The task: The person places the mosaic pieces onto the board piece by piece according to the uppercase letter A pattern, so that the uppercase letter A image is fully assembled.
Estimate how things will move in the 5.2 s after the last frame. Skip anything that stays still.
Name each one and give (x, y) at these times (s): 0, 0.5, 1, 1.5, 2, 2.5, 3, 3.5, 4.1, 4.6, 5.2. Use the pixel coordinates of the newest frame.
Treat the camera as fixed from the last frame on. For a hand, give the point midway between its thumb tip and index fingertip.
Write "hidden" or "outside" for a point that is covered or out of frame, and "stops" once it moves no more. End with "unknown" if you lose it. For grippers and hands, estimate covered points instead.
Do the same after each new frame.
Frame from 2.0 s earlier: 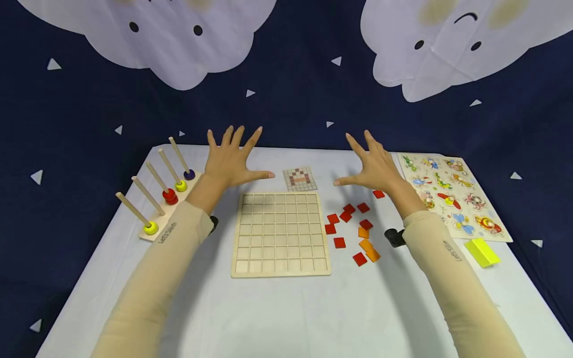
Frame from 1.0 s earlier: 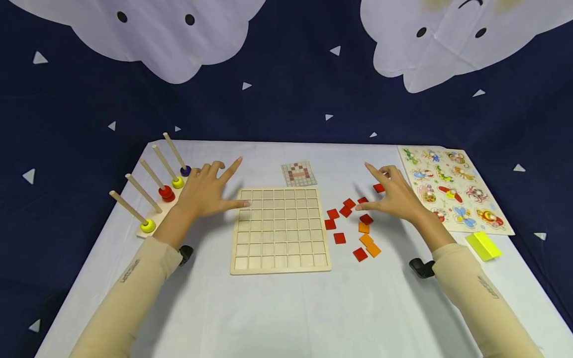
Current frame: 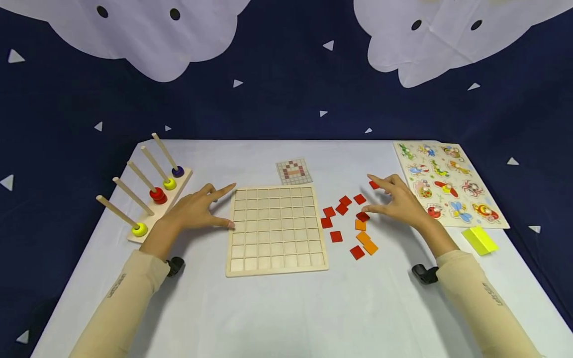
red square mosaic tile: (374, 184) (374, 184) (374, 184) (375, 184) (375, 186) (375, 188) (355, 187) (333, 187) (309, 188) (294, 190) (282, 192)
right hand: (367, 193) (372, 191) (375, 185) (377, 185) (381, 188) (380, 190) (360, 189) (338, 190) (313, 191) (297, 192) (285, 194)

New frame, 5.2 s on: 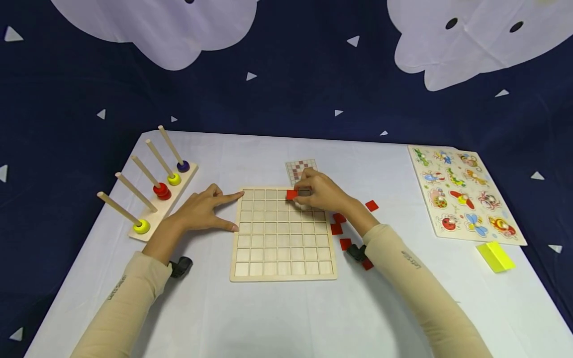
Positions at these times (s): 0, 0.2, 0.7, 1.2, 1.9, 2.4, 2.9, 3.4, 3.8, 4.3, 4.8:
right hand: (295, 197) (293, 195) (288, 195) (285, 196) (285, 196) (306, 196) (347, 202) (372, 206) (376, 207) (376, 209) (366, 206)

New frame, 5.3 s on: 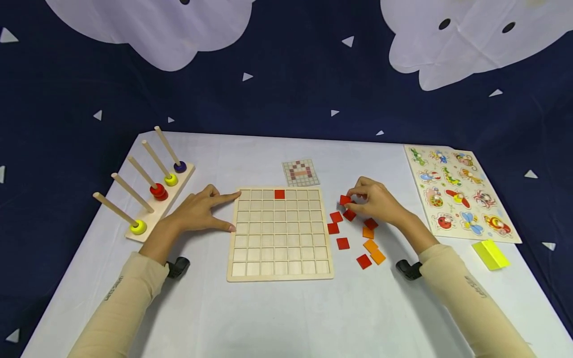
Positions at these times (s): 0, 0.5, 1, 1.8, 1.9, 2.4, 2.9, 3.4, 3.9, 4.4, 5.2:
red square mosaic tile: (345, 200) (328, 200) (311, 201) (290, 202) (288, 202) (275, 205) (270, 204) stops
right hand: (348, 204) (331, 203) (313, 204) (292, 204) (290, 204) (277, 206) (271, 206) (269, 207) (268, 208) (270, 204) (310, 202)

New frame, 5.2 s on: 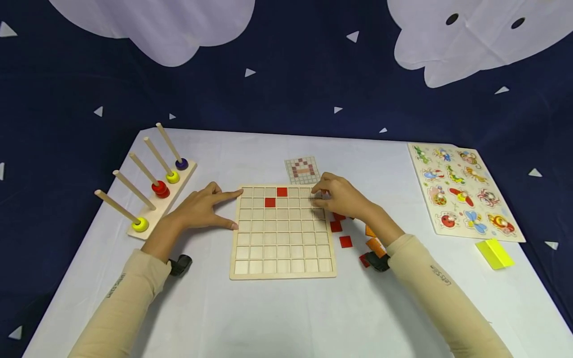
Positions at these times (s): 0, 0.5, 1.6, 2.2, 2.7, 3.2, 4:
red square mosaic tile: hidden hidden (357, 205) (361, 206) (349, 201) (330, 201) (304, 205)
right hand: (312, 200) (346, 202) (361, 207) (365, 208) (352, 206) (334, 205) (307, 207)

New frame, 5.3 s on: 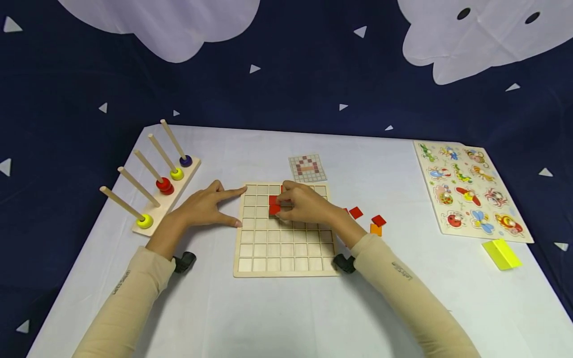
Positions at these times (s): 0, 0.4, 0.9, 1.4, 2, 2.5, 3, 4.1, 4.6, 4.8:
red square mosaic tile: (275, 210) (267, 212) (263, 211) stops
right hand: (277, 211) (270, 214) (265, 213) (264, 214) (273, 210) (308, 210) (348, 214) (382, 223) stops

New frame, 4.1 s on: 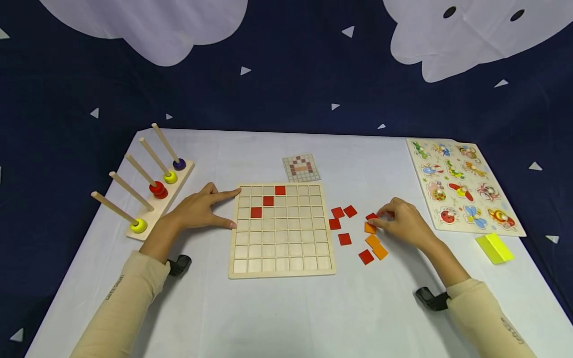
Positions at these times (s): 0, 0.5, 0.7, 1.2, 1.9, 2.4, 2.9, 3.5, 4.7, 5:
red square mosaic tile: (372, 218) (373, 216) (370, 215) (352, 210) (326, 209) (303, 213) (285, 217) (269, 219) (255, 224) (254, 224)
right hand: (376, 221) (376, 221) (374, 218) (354, 213) (327, 214) (304, 217) (286, 220) (270, 223) (256, 227) (256, 228)

